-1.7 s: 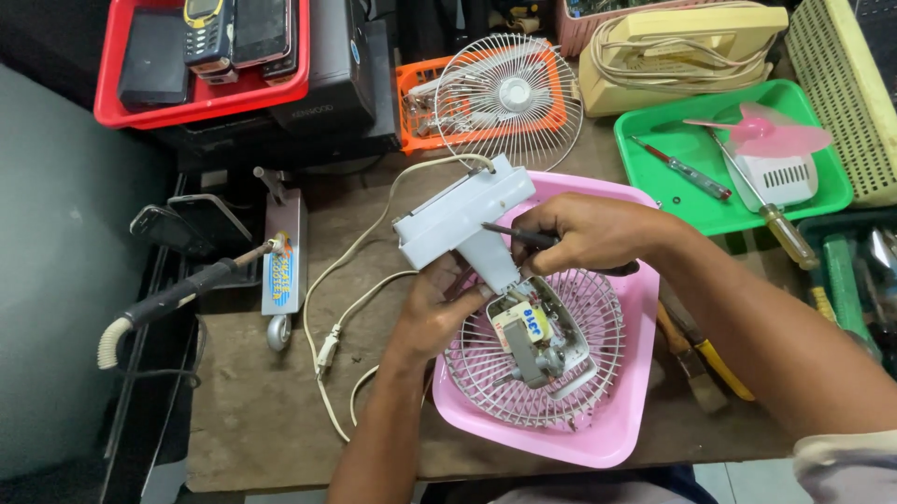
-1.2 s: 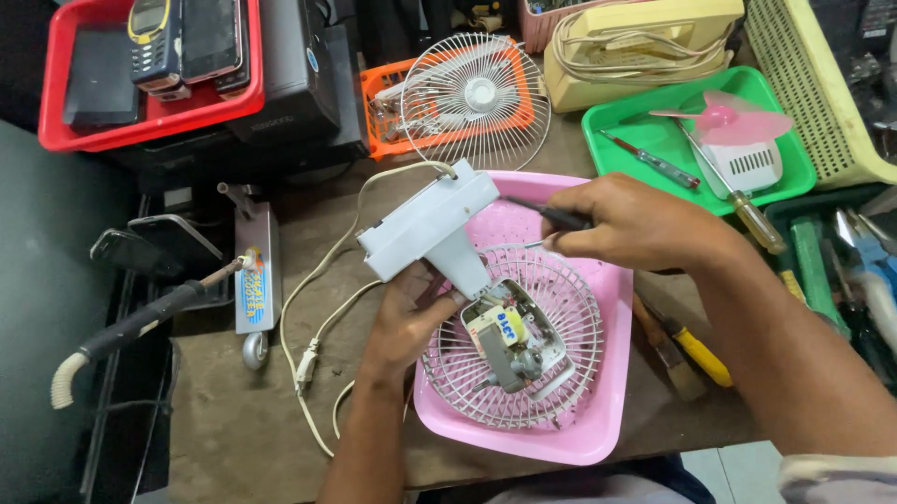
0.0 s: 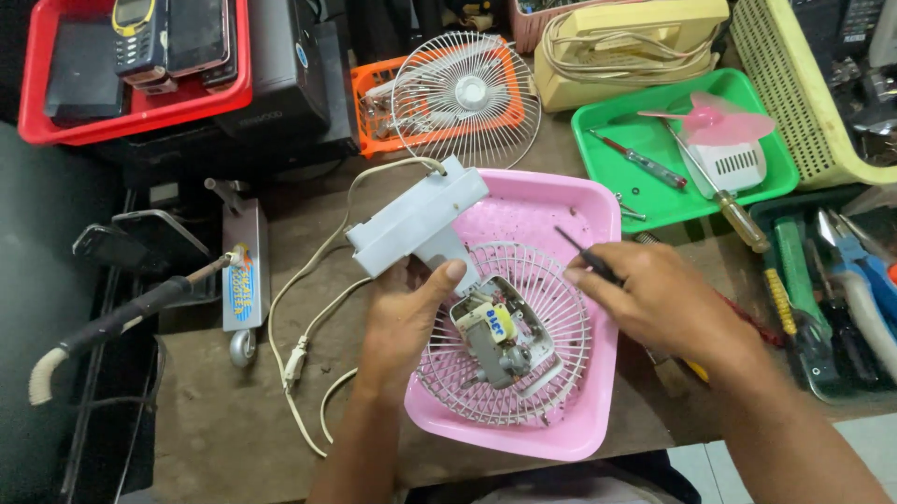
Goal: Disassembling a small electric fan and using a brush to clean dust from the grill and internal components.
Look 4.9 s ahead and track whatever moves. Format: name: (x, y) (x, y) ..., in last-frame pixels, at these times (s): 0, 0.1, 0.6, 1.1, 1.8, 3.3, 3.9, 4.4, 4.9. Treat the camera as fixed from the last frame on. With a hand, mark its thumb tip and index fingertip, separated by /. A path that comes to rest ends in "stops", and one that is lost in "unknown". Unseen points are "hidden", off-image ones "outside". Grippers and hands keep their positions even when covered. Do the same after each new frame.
small white desk fan: (471, 291) (470, 293) (466, 294) (456, 294) (456, 288) (430, 294) (470, 266) (469, 258) (466, 251)
black-handled screwdriver: (605, 272) (581, 297) (579, 308) (572, 312) (581, 329) (571, 414) (652, 304) (622, 284) (630, 284)
left hand: (459, 276)/(424, 239) (456, 253)/(420, 232) (428, 247)/(417, 242) (416, 249)/(432, 243) (396, 255)/(411, 216) (386, 266)/(410, 256) (426, 246)/(416, 256) (435, 230)/(439, 233) (431, 210)/(433, 194)
right hand: (576, 275)/(572, 274) (548, 295)/(548, 290) (530, 343)/(558, 239) (530, 341)/(555, 246) (523, 362)/(570, 251) (530, 414)/(566, 368) (586, 327)/(591, 290) (576, 276)/(565, 253) (569, 267)/(561, 235)

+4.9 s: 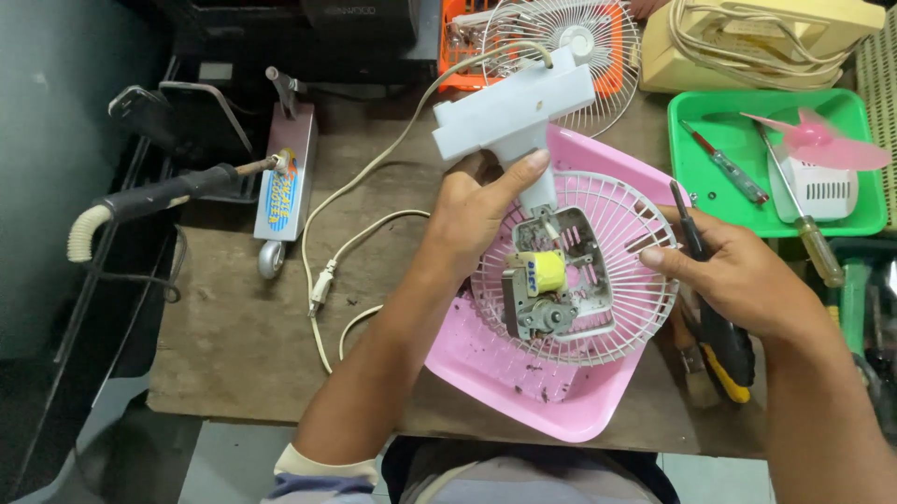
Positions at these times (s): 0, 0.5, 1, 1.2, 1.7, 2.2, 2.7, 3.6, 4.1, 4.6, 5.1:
small white desk fan: (544, 213) (541, 226) (546, 222) (543, 222) (530, 222) (528, 222) (528, 219) (558, 225) (569, 223) (574, 223) (548, 227)
black-handled screwdriver: (708, 287) (684, 229) (618, 216) (606, 216) (592, 282) (619, 311) (680, 301) (699, 299) (705, 293) (705, 293) (670, 292)
left hand: (539, 157)/(526, 143) (546, 162)/(533, 157) (539, 183)/(536, 159) (533, 229)/(516, 192) (544, 194)/(517, 157) (532, 173)/(524, 151) (526, 170)/(524, 161) (526, 190)/(548, 166) (536, 212)/(549, 166) (547, 216)/(556, 162) (550, 206)/(530, 161)
right hand: (647, 255)/(640, 220) (619, 228)/(626, 195) (570, 220)/(567, 199) (564, 221)/(577, 226) (545, 338)/(564, 226) (580, 309)/(587, 266) (646, 275)/(639, 249) (658, 270)/(650, 239) (674, 255)/(660, 227) (679, 260)/(664, 231) (624, 293)/(626, 247)

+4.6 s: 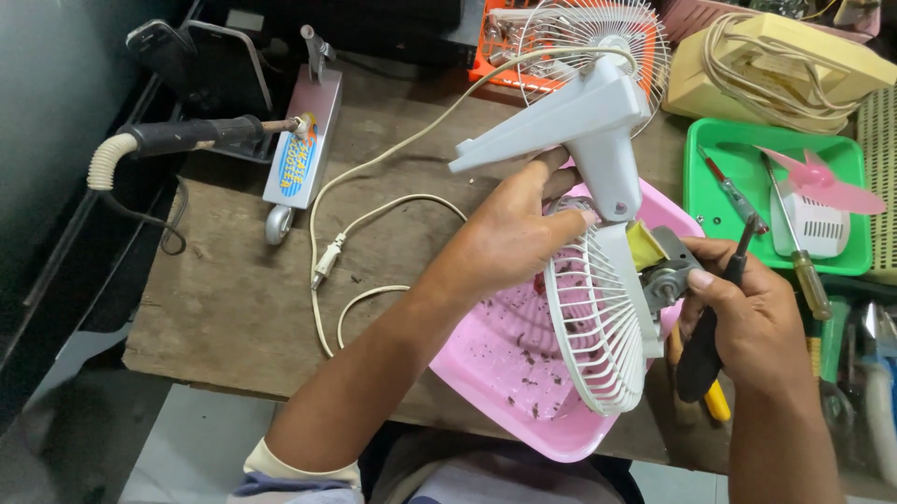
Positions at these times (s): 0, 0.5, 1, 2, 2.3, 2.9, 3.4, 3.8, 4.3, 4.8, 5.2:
small white desk fan: (603, 227) (580, 227) (575, 232) (576, 239) (586, 234) (579, 225) (578, 223) (578, 222) (599, 204) (600, 220) (595, 219)
black-handled screwdriver: (716, 311) (690, 305) (617, 339) (721, 321) (735, 350) (681, 374) (649, 380) (643, 374) (639, 376) (584, 280) (571, 285)
left hand: (590, 214)/(600, 163) (594, 205)/(571, 160) (606, 211)/(565, 177) (557, 182)/(563, 140) (541, 191)/(566, 134) (521, 200)/(540, 170) (557, 243)/(543, 197) (561, 237)/(549, 197) (578, 209)/(529, 147) (616, 219)/(553, 176) (600, 209)/(546, 182)
right hand: (695, 276)/(682, 248) (644, 301)/(649, 257) (588, 332)/(617, 291) (665, 313)/(652, 286) (665, 345)/(652, 300) (625, 380)/(631, 347) (609, 383)/(632, 349) (606, 383)/(629, 353) (616, 362)/(620, 324) (570, 272)/(592, 301) (563, 283)/(578, 311)

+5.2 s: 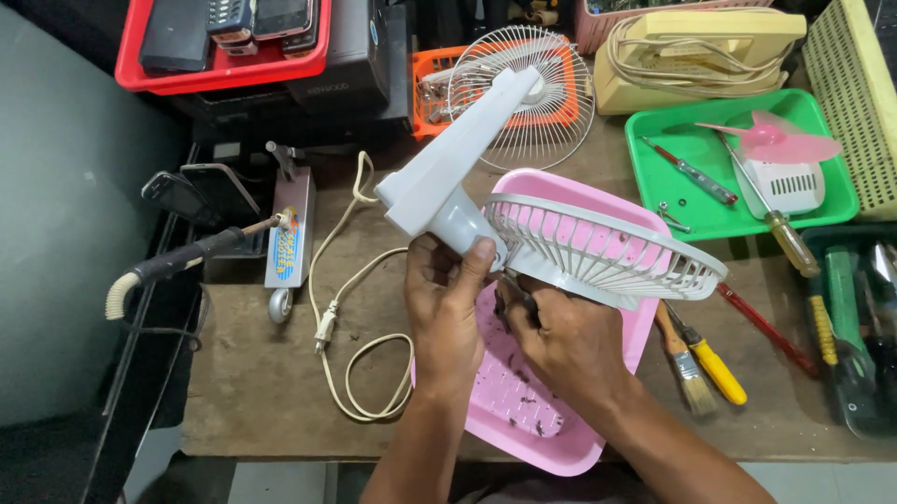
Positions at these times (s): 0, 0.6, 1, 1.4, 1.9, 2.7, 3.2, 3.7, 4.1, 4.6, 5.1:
small white desk fan: (516, 241) (517, 238) (521, 239) (522, 245) (532, 249) (510, 239) (504, 239) (509, 230) (516, 220) (510, 211) (503, 201)
black-handled screwdriver: (524, 301) (526, 298) (544, 293) (542, 293) (555, 321) (580, 374) (697, 334) (708, 304) (697, 292) (802, 321) (701, 276)
left hand: (495, 236)/(456, 222) (484, 228)/(461, 224) (484, 231)/(463, 223) (490, 244)/(460, 231) (496, 267)/(484, 240) (484, 262)/(447, 222) (473, 261)/(442, 219) (460, 248)/(447, 212) (476, 245)/(464, 213) (479, 248)/(454, 205) (467, 221)/(452, 196)
right hand: (515, 302)/(537, 323) (522, 305)/(542, 318) (517, 285)/(542, 298) (534, 292)/(554, 280) (543, 309)/(555, 270) (551, 338)/(549, 313) (639, 298)/(673, 263) (651, 284)/(675, 266) (659, 263)/(677, 238) (809, 226)/(788, 250) (683, 286)/(702, 275)

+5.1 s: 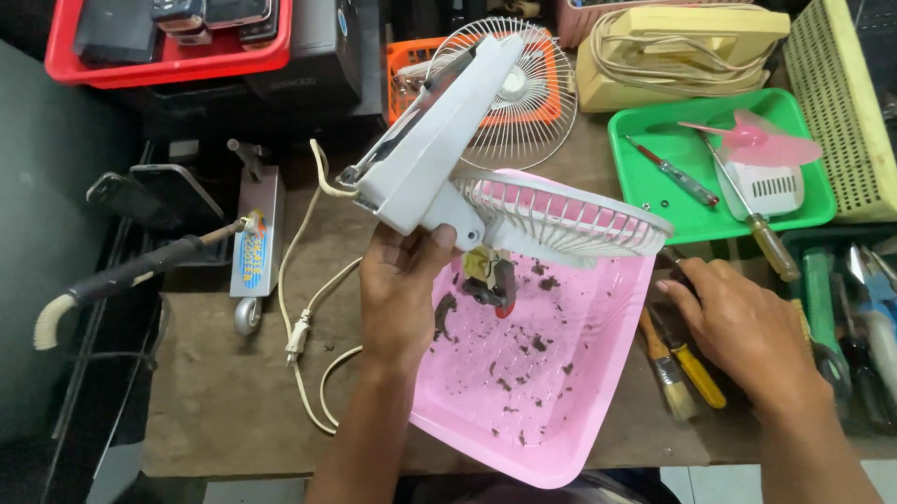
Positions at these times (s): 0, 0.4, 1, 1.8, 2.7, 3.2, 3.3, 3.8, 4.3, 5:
small white desk fan: (484, 210) (485, 210) (497, 207) (497, 211) (478, 205) (466, 200) (469, 197) (455, 186) (464, 177) (469, 168)
black-handled screwdriver: (687, 287) (676, 301) (726, 342) stops
wooden-handled paintbrush: (663, 364) (663, 364) (663, 364) (663, 364) (663, 364) (663, 364) (663, 364) (663, 364) (652, 342) (691, 360)
left hand: (446, 232)/(429, 204) (435, 223)/(421, 198) (439, 220)/(432, 220) (428, 240)/(444, 222) (443, 310)/(451, 304) (467, 259)/(395, 191) (470, 262)/(397, 199) (452, 256)/(362, 204) (465, 249)/(385, 191) (472, 231)/(400, 184)
right hand: (666, 292)/(685, 281) (664, 295)/(680, 285) (521, 293)/(524, 276) (626, 271)/(749, 178) (585, 220)/(668, 117) (563, 222)/(629, 104) (570, 231)/(638, 104) (675, 365)/(682, 354) (643, 363)/(673, 362) (710, 379)/(714, 368)

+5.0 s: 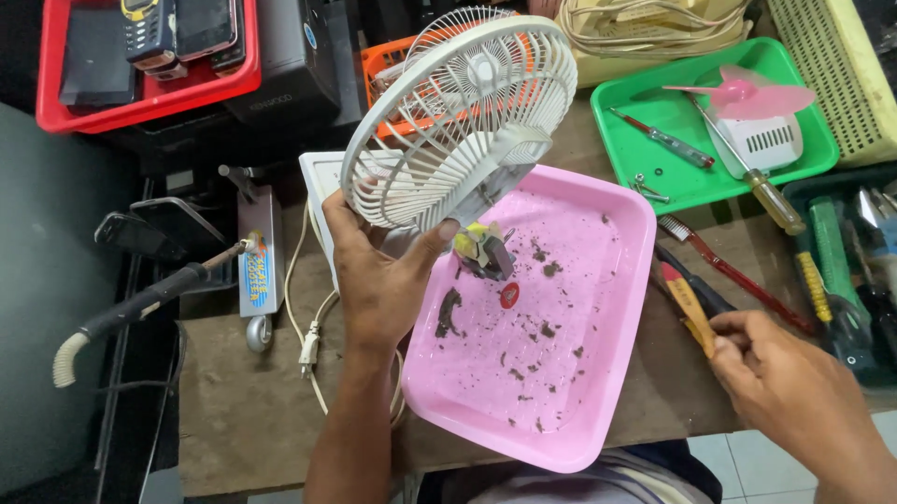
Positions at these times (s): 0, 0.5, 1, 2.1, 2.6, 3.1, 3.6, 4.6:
small white desk fan: (442, 161) (464, 161) (459, 163) (460, 170) (463, 169) (460, 171) (461, 177) (455, 166)
wooden-handled paintbrush: (701, 326) (798, 321) (582, 262) (549, 266) (578, 248) (569, 248) (574, 267) (543, 258)
left hand: (452, 223)/(377, 186) (469, 197)/(366, 126) (465, 200)/(351, 132) (468, 206)/(351, 131) (474, 217)/(357, 143) (478, 215)/(356, 147) (482, 223)/(358, 150) (462, 209)/(342, 145)
right hand: (721, 343)/(725, 332) (777, 305)/(828, 307) (576, 291)/(586, 263) (553, 287)/(549, 261) (579, 253)/(576, 234) (573, 251)/(564, 229) (580, 273)/(570, 250) (547, 275)/(531, 251)

